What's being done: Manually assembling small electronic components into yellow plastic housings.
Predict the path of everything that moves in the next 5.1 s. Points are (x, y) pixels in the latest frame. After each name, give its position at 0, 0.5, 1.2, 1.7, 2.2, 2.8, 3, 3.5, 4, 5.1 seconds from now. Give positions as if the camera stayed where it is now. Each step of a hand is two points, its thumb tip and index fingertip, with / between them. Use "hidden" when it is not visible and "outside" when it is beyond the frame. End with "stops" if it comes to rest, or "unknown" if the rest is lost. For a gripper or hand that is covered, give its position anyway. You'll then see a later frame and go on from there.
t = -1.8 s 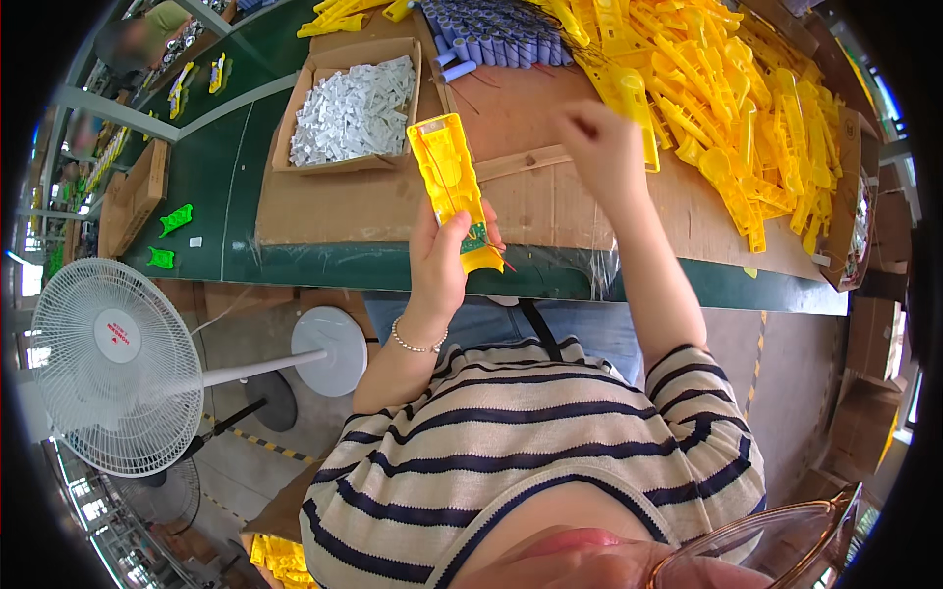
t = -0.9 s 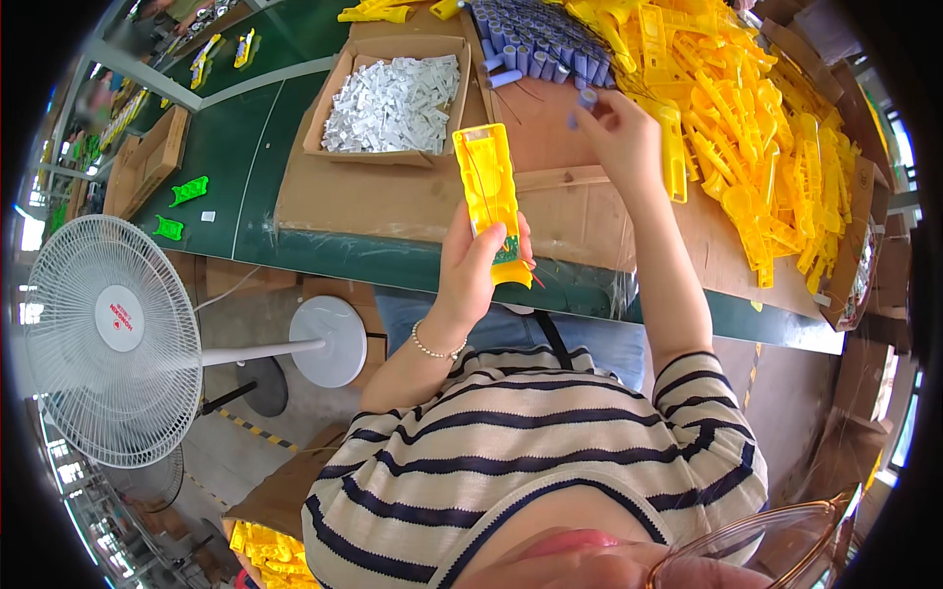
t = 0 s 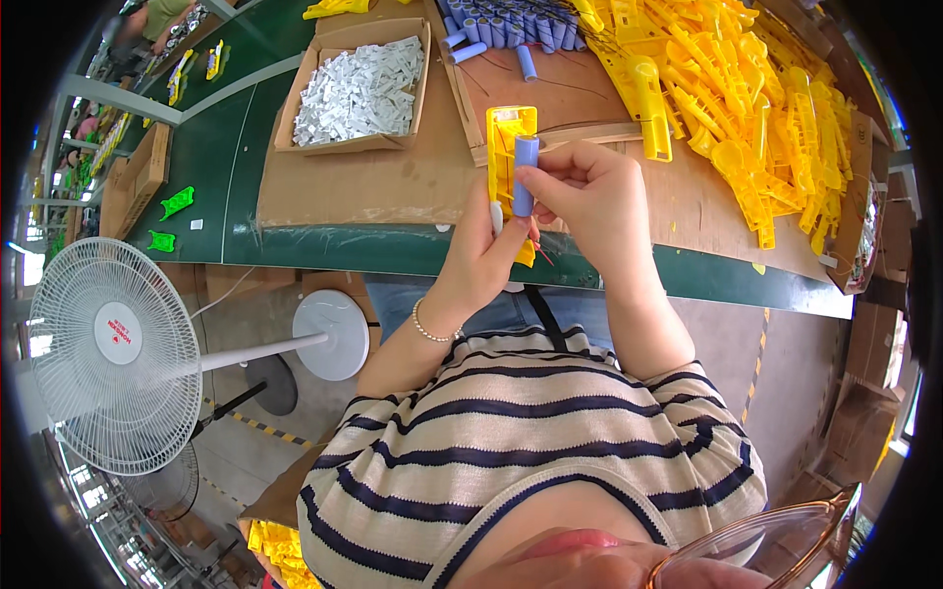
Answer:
yellow plastic housing with circuit board: (510, 180) (518, 194) (406, 236) (385, 240) (425, 216) (483, 214) (505, 207) (505, 207) (499, 208) (503, 235)
blue cylindrical battery with wires: (525, 175) (519, 180) (397, 219) (374, 222) (418, 198) (490, 218) (516, 220) (516, 215) (509, 213) (522, 214)
small white plastic clip: hidden hidden hidden (409, 74) (487, 55) (566, 168) (544, 185) (513, 173) (496, 171) (530, 160)
left hand: (522, 217)/(524, 177) (515, 221)/(525, 180) (395, 239)/(401, 215) (364, 244)/(372, 222) (411, 221)/(416, 199) (497, 246)/(483, 214) (519, 253)/(493, 216) (519, 247)/(497, 229) (507, 240)/(492, 219) (417, 198)/(511, 211)
right hand: (528, 173)/(528, 165) (504, 169)/(510, 158) (430, 58)/(428, 51) (420, 71)/(413, 65) (493, 67)/(478, 51) (576, 178)/(584, 162) (558, 191)/(564, 180) (537, 169)/(541, 169) (519, 167)/(519, 166) (542, 177)/(512, 155)

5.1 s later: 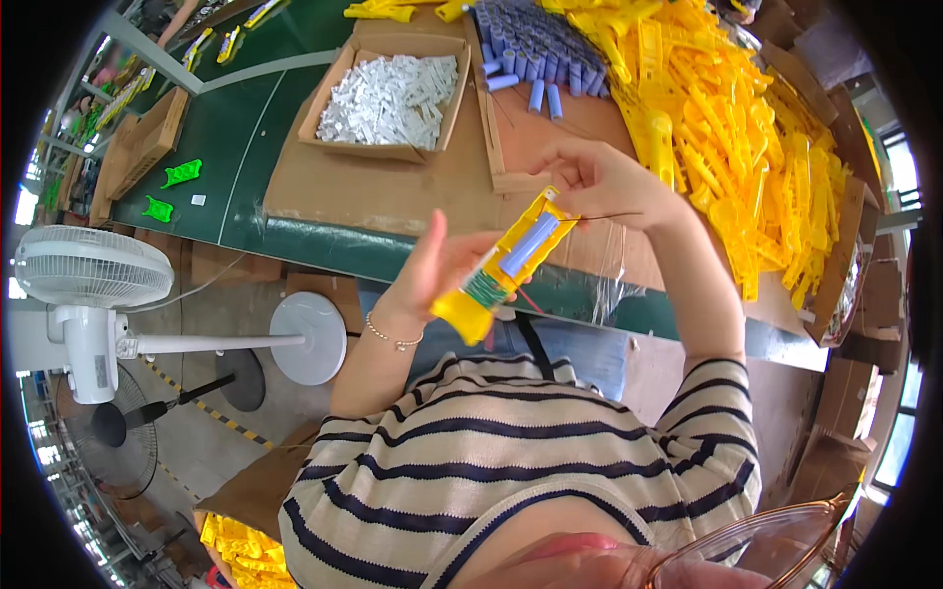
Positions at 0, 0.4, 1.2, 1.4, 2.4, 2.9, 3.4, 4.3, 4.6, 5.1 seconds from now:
yellow plastic housing with circuit board: (508, 262) (493, 176) (312, 31) (303, 38) (291, 25) stops
blue cylindrical battery with wires: (529, 244) (492, 199) (314, 27) (305, 34) (290, 27) stops
yellow plastic housing with circuit board: hidden hidden hidden hidden outside (572, 54) (416, 158) (422, 178) (394, 205) (396, 204)
white wired plastic cover: hidden hidden hidden hidden hidden hidden (561, 259) (649, 251) (636, 238) (636, 248)
left hand: (440, 213)/(524, 240) (497, 220)/(493, 184) (318, 27)/(313, 32) (307, 36)/(302, 41) (335, 201)/(336, 187) (523, 187)/(508, 109) (413, 204)/(414, 93) (395, 180)/(432, 127) (399, 243)/(385, 146) (404, 242)/(374, 152)
right hand: (558, 212)/(533, 187) (490, 246)/(489, 207) (551, 170)/(545, 167) (545, 178)/(542, 168) outside (663, 36)/(652, 30) (565, 250)/(535, 196) (615, 265)/(621, 257) (632, 228)/(638, 219) (630, 240)/(629, 222)

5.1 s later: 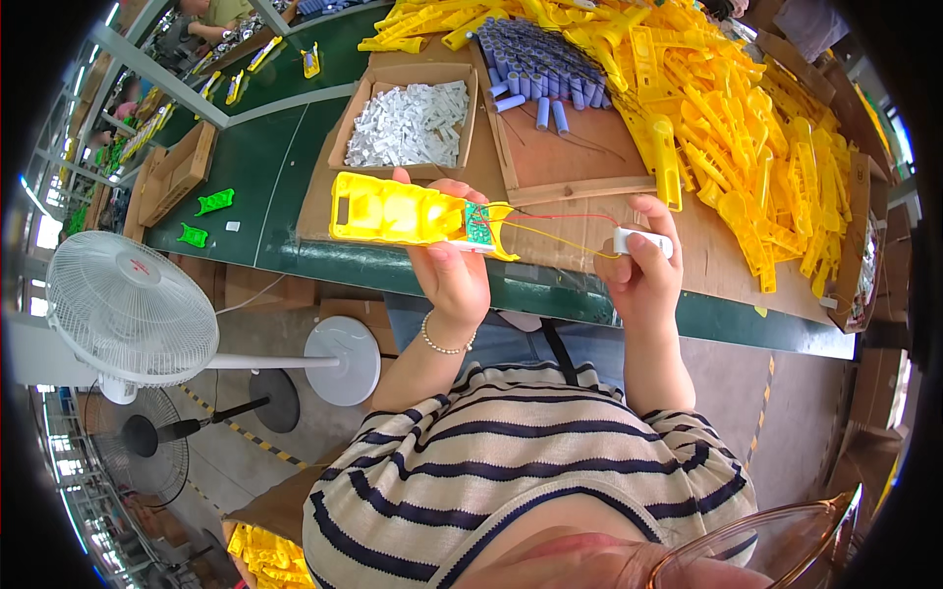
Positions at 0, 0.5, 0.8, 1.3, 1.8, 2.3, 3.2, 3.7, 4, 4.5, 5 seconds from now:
yellow plastic housing with circuit board: (420, 215) (421, 215) (446, 213) (457, 190) (548, 222) (562, 237) (576, 249) (538, 220) (533, 214) (513, 207) (508, 203)
white wired plastic cover: (642, 243) (638, 251) (643, 265) (604, 316) (607, 217) (592, 225) (595, 197) hidden hidden hidden hidden
left hand: (428, 246)/(399, 172) (430, 245)/(396, 174) (480, 234)/(415, 173) (476, 210)/(442, 163) (540, 250)/(556, 221) (550, 260)/(561, 220) (555, 261)/(586, 259) (532, 241)/(545, 214) (520, 239)/(536, 208) (499, 231)/(528, 210) (496, 227)/(527, 212)
right hand: (635, 235)/(634, 220) (633, 243)/(626, 227) (631, 278)/(630, 249) (581, 326)/(575, 318) (595, 236)/(596, 206) (590, 235)/(606, 226) (607, 203)/(593, 187) (543, 252)/(545, 231) (549, 246)/(557, 241) (535, 254)/(546, 243) (535, 251)/(544, 254)

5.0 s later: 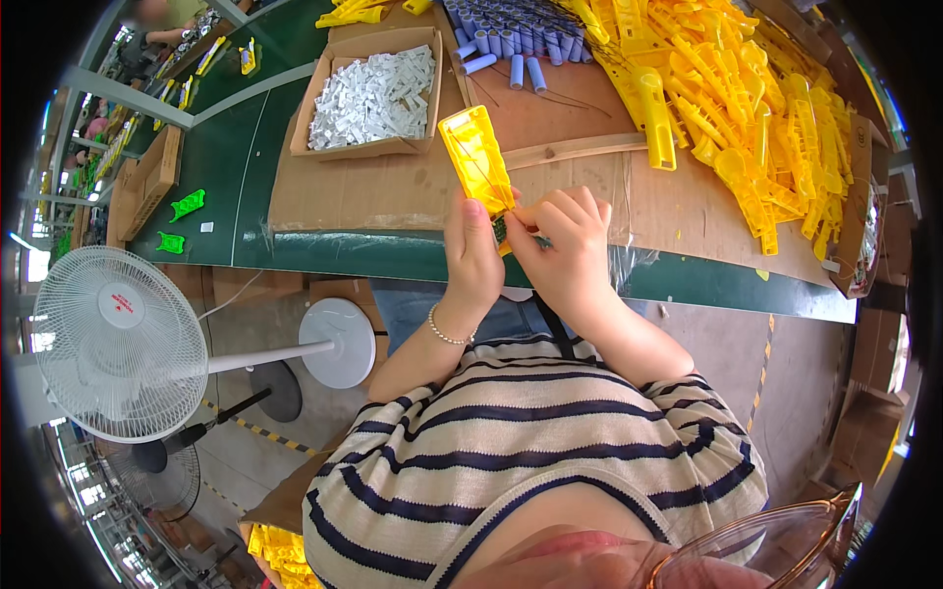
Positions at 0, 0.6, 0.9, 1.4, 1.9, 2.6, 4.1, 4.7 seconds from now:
yellow plastic housing with circuit board: (480, 174) (476, 178) (478, 192) (476, 179) (511, 181) (493, 184) (507, 181) (477, 165)
blue cylindrical battery with wires: (536, 74) (536, 74) (536, 74) (549, 157) (525, 182) (565, 167) (566, 198) (558, 210)
left hand: (468, 202)/(503, 181) (491, 205)/(491, 176) (485, 206)/(494, 169) (491, 202)/(491, 169) (522, 215)/(518, 186) (516, 221)/(506, 181) (530, 230)/(521, 187) (475, 199)/(486, 162)
right hand: (515, 223)/(525, 226) (504, 233)/(519, 236) (542, 75)/(559, 78) (542, 161)/(547, 133) (523, 202)/(535, 159) (566, 170)/(596, 153) (522, 201)/(521, 196) (511, 208)/(523, 190)

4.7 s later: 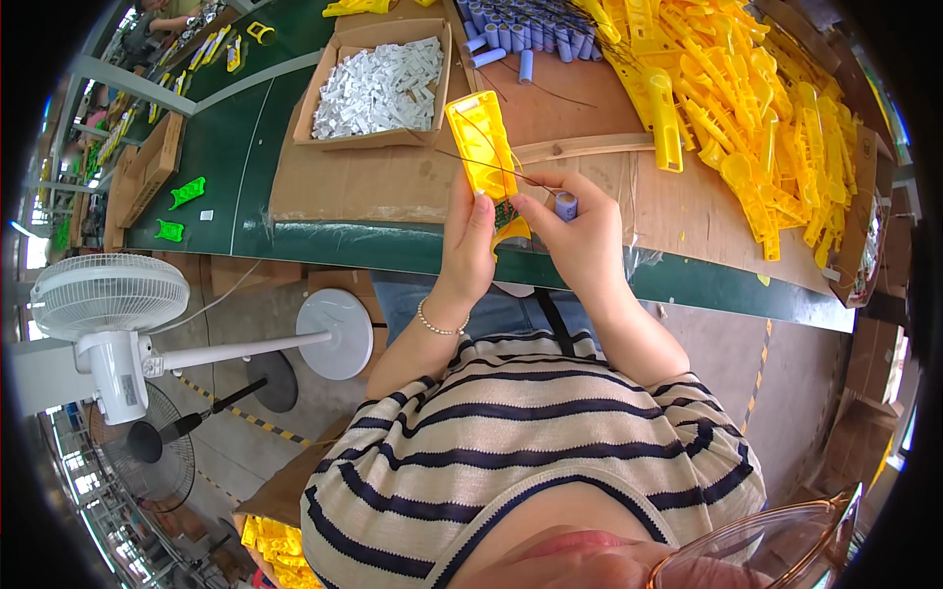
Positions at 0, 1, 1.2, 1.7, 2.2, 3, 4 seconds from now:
yellow plastic housing with circuit board: (485, 159) (483, 164) (494, 167) (496, 170) (517, 174) (524, 172) (524, 183)
blue cylindrical battery with wires: (566, 208) (529, 232) (531, 235) (585, 214) (595, 194) (551, 181) (534, 179)
left hand: (482, 193)/(494, 155) (461, 192)/(494, 164) (477, 194)/(505, 167) (500, 198)/(503, 167) (527, 202)/(527, 179) (532, 208)/(530, 186) (539, 215)/(537, 183)
right hand: (518, 204)/(530, 186) (507, 224)/(519, 223) (513, 228)/(521, 225) (541, 221)/(552, 210) (582, 185)/(579, 156) (552, 175)/(556, 152) (525, 177)/(543, 163)

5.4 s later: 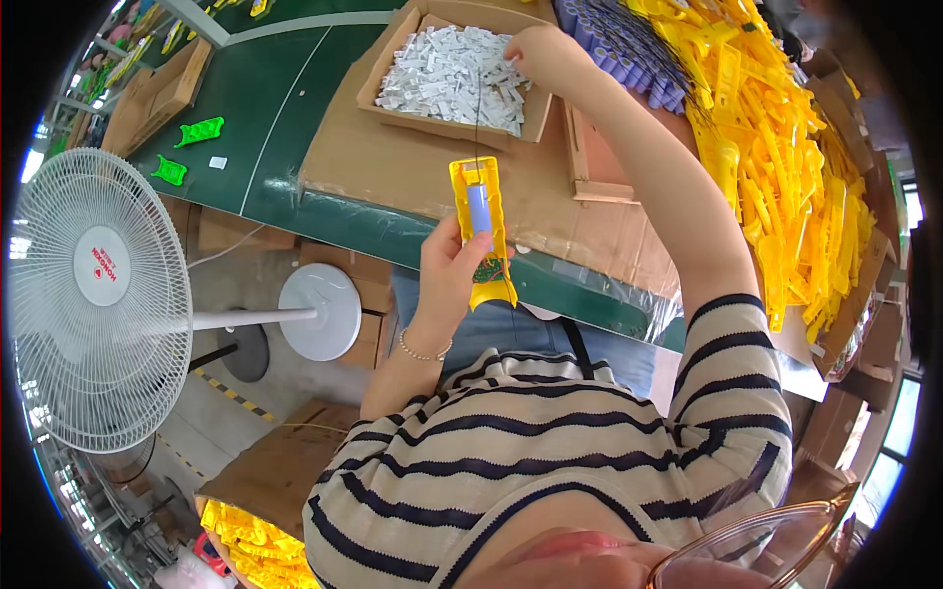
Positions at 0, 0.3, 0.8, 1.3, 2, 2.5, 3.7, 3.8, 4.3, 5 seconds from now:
yellow plastic housing with circuit board: (482, 231) (441, 229) (460, 224) (454, 219) (583, 242) (617, 271) (597, 311) (595, 313) (572, 158) outside
blue cylindrical battery with wires: (479, 209) (434, 211) (456, 204) (450, 202) (588, 260) (619, 288) (608, 293) (610, 292) (565, 192) outside
small white plastic clip: hidden hidden (504, 60) (522, 54) (653, 203) (657, 262) (626, 237) (624, 236) hidden hidden
left hand: (486, 238)/(492, 215) (441, 234)/(446, 208) (464, 226)/(467, 205) (458, 224)/(460, 200) (585, 285)/(575, 247) (614, 308)/(610, 269) (604, 318)/(607, 283) (595, 306)/(611, 281) (565, 206)/(560, 184) outside
right hand: (516, 56)/(510, 49) (511, 79)/(506, 70) (501, 61)/(503, 53) (515, 68)/(498, 52) (661, 208)/(669, 190) (667, 270)/(675, 262) (629, 251)/(628, 235) (633, 241)/(628, 214) (554, 239)/(560, 190) (701, 12)/(706, 10)

